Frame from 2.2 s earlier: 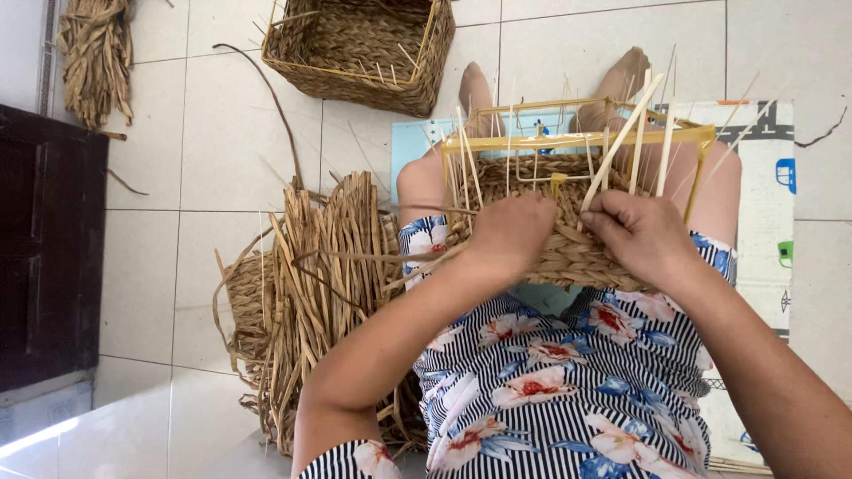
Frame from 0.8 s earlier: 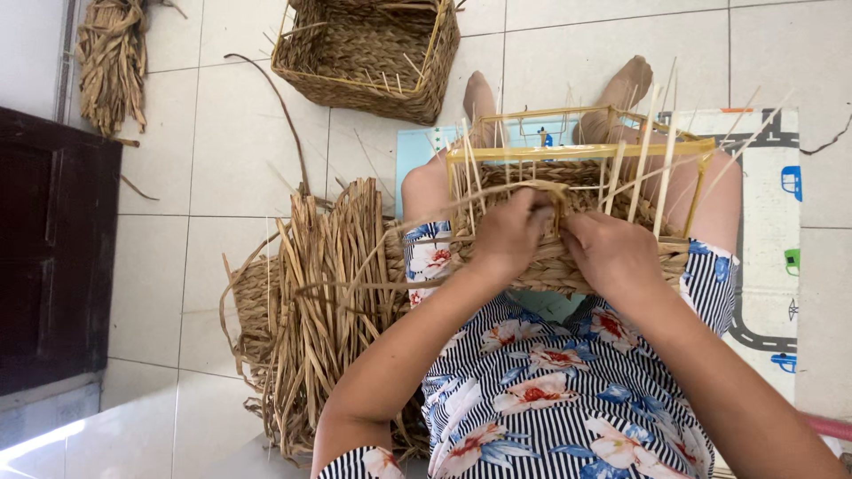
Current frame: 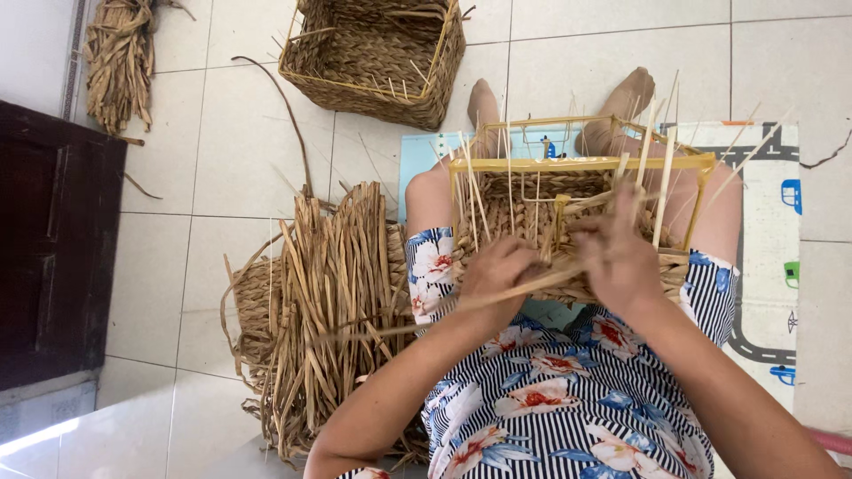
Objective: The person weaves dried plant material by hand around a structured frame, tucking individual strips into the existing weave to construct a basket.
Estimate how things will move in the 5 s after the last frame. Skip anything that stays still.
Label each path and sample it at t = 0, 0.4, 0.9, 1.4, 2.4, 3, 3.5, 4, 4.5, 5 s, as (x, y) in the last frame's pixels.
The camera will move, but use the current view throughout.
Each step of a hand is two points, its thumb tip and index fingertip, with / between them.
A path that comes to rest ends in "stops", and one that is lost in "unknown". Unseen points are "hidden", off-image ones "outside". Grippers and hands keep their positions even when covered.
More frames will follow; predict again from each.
long dried strip with a dark tip: (413, 326) (385, 324) (353, 324) (382, 313) (368, 315) (370, 249) (423, 140) (316, 228) (376, 264) (402, 262)
pale dried plant strip: (526, 286) (630, 188) (670, 187) (556, 209) (394, 271) (365, 312) (482, 306) (486, 354) (497, 348) (394, 377)
left hand: (548, 262)/(546, 265) (502, 282)/(510, 279) (502, 238)/(492, 238) (456, 238)/(459, 223) (487, 290)/(474, 273) (514, 248)/(510, 246) (524, 238)/(528, 248) (546, 263)/(543, 258) (541, 284)/(517, 258) (534, 301)/(523, 267)
right hand: (587, 230)/(621, 176) (540, 259)/(542, 245) (508, 315)/(497, 279) (580, 260)/(582, 233) (574, 237)/(561, 219) (565, 234)/(567, 221) (551, 245)/(559, 240) (543, 262)/(546, 245) (543, 237)/(537, 225) (541, 236)/(540, 227)

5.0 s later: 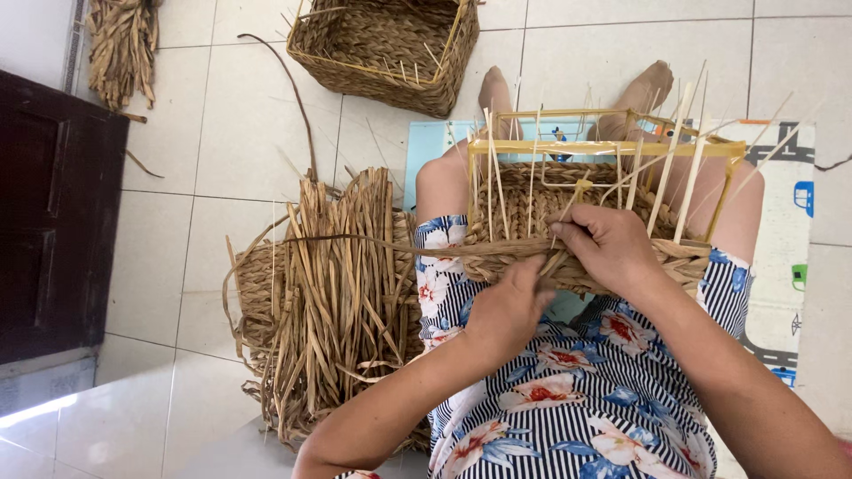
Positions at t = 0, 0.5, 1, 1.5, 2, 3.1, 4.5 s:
long dried strip with a dark tip: (413, 249) (367, 248) (363, 239) (378, 324) (378, 318) (343, 206) (360, 251)
pale dried plant strip: (399, 365) (387, 275) (476, 173) (445, 187) (432, 244) (456, 229) (394, 217)
left hand: (546, 296)/(536, 260) (515, 240)/(508, 239) (512, 231)/(524, 221) (529, 263)/(544, 251) (514, 291)/(498, 261) (516, 255)/(523, 259) (472, 251)/(480, 235)
right hand: (557, 230)/(556, 221) (553, 226)/(559, 214) (543, 240)/(548, 234) (532, 253)/(536, 241) (531, 236)/(538, 235) (517, 241)/(521, 233) (491, 249)/(502, 239)

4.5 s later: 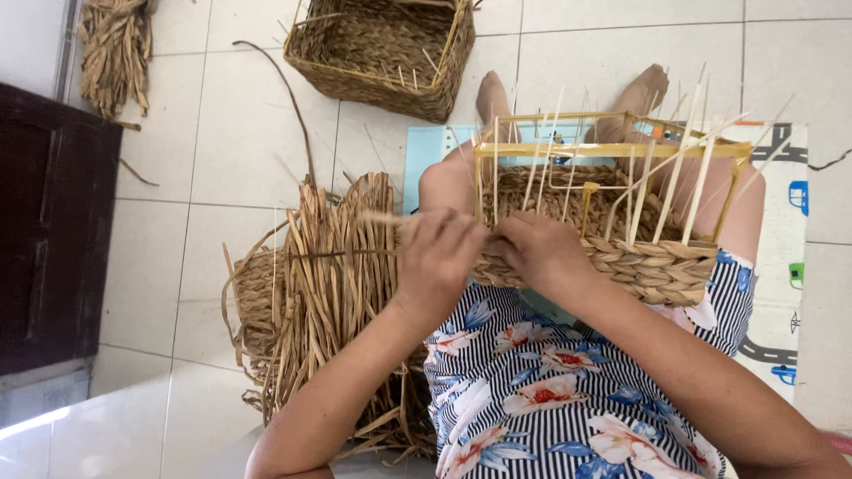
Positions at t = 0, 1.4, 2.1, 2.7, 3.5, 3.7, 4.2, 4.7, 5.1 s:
long dried strip with a dark tip: (359, 253) (367, 293) (380, 201) (522, 83) (369, 212) (217, 155) (567, 114) (472, 111) (629, 243)
pale dried plant strip: (393, 218) (385, 271) (387, 216) (373, 235) (394, 239) (396, 222) (400, 182) (400, 314) (435, 231)
left hand: (470, 250)/(478, 234) (488, 294)/(470, 259) (462, 237)/(448, 237) (472, 203)/(476, 197) (272, 188)/(304, 185) (364, 215)/(408, 204) (478, 245)/(470, 235) (469, 244)/(465, 237) (459, 231)/(467, 230)
right hand: (489, 248)/(499, 238) (498, 231)/(494, 220) (482, 239)/(487, 228) (490, 237)/(486, 224) (487, 230)/(486, 217) (470, 255)/(467, 230) (489, 232)/(480, 221) (490, 247)/(485, 239) (512, 235)/(519, 245)

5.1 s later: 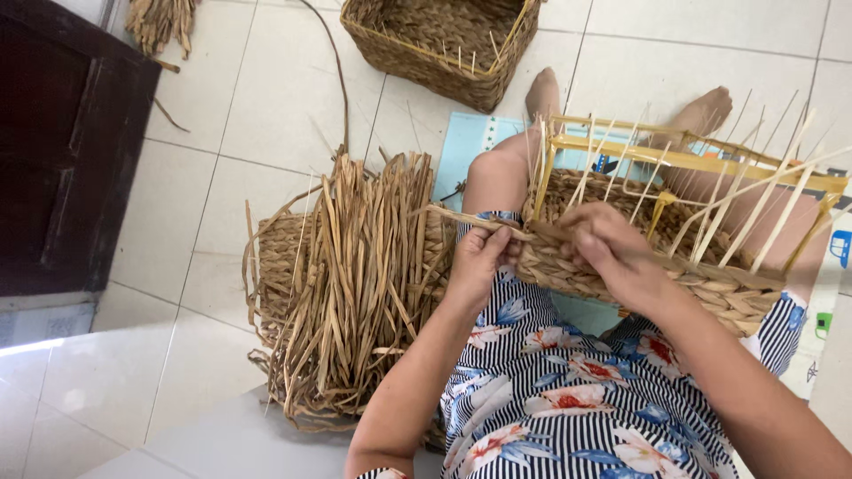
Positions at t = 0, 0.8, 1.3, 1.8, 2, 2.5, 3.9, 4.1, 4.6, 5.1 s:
partly woven basket on a yellow frame: (668, 224) (678, 220) (680, 223) (684, 233) (686, 231) (684, 231) (678, 234) (674, 230) stops
long dried strip with a dark tip: (692, 266) (587, 347) (597, 368) (729, 198) (746, 162) (615, 217) (719, 180) (634, 304) (628, 300) (698, 347)
pale dried plant strip: (479, 222) (531, 134) (565, 182) (560, 279) (553, 285) (593, 333) (577, 255) (605, 249) (617, 252) (625, 250)
left hand: (504, 226)/(512, 227) (531, 219)/(543, 218) (532, 223)/(530, 211) (565, 234)/(560, 222) (561, 231)/(559, 219) (559, 232)/(559, 222) (572, 233)/(570, 224) (571, 238)/(570, 235) (581, 236)/(576, 235) (443, 156)/(443, 149)
right hand: (566, 239)/(569, 251) (578, 224)/(551, 203) (560, 281)/(560, 269) (600, 354)/(585, 302) (587, 380)/(568, 335) (574, 258)/(562, 255) (585, 266)/(581, 242) (642, 256)/(664, 207) (647, 266)/(655, 260) (713, 279)/(720, 271)

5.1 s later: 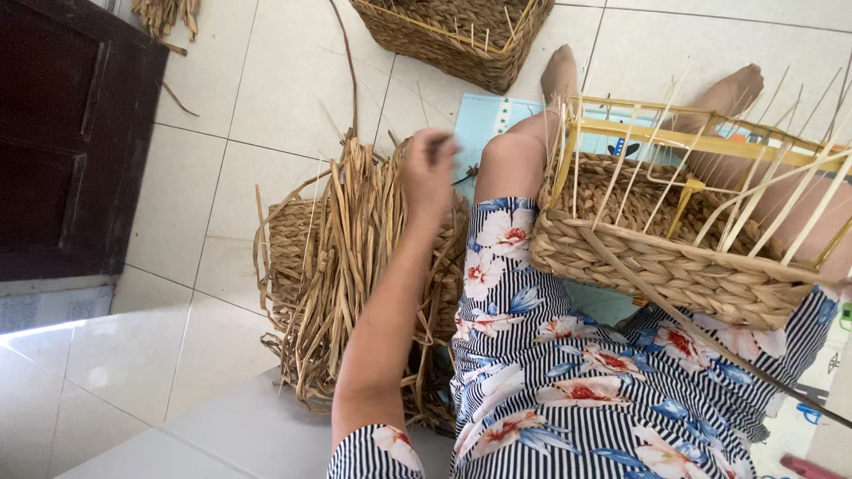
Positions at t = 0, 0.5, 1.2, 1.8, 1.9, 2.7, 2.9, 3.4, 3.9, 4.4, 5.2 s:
long dried strip with a dark tip: (692, 329) (692, 329) (692, 329) (692, 329) (692, 329) (688, 317) (687, 321) (688, 353) (665, 235) (657, 193) (699, 270)
wide tan dried plant strip: hidden (433, 188) (580, 280) (678, 266) (676, 277) (796, 296) (791, 287) (753, 279) (801, 308) (802, 347) (677, 297)
left hand: (450, 142)/(450, 135) (426, 223)/(421, 221) (642, 301)/(647, 285) (460, 200)/(478, 179) (485, 201)/(500, 187) (584, 233)/(586, 220) (582, 235)/(586, 224) (585, 227)/(585, 222) (605, 244)/(614, 231) (595, 234)/(593, 225) (604, 229)/(598, 228)
right hand: (733, 270)/(741, 262) (725, 269)/(744, 244) (716, 314)/(680, 263) (715, 334)/(723, 306) (692, 334)/(696, 303) (637, 270)/(639, 262) (637, 263)/(638, 252) (606, 245)/(609, 234) (675, 252)/(674, 241) (620, 246)/(613, 243) (733, 300)/(726, 280)

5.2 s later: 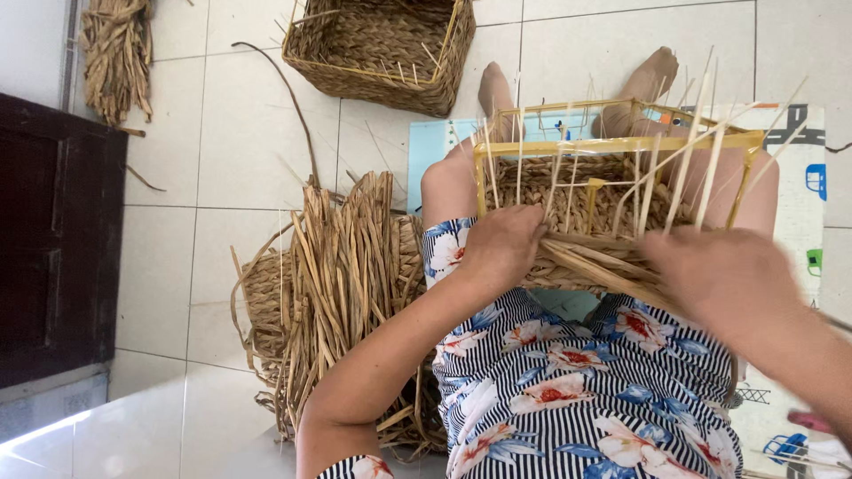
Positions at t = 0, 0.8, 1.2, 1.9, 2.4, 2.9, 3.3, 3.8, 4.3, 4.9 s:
long dried strip with a dark tip: (612, 255) (626, 256) (746, 276) (660, 335) (593, 265) (709, 118) (541, 160) (503, 140) (511, 185) (543, 193)
wide tan dried plant strip: (619, 279) (627, 223) (660, 171) (600, 247) (648, 244) (603, 249) (596, 233) (659, 308) stops
left hand: (542, 228)/(536, 228) (562, 246)/(565, 228) (555, 235)/(552, 226) (569, 226)/(560, 226) (573, 226)/(569, 218) (586, 232)/(581, 224) (581, 233)/(572, 231) (576, 229)/(576, 226) (575, 230)/(573, 211) (575, 234)/(574, 223)
right hand: (668, 273)/(658, 255) (656, 241)/(658, 221) (579, 230)/(568, 204) (610, 261)/(623, 250) (627, 302)/(629, 275) (615, 268)/(617, 254) (594, 207)/(585, 193) (597, 217)/(595, 212) (619, 220)/(617, 211) (627, 238)/(643, 194)

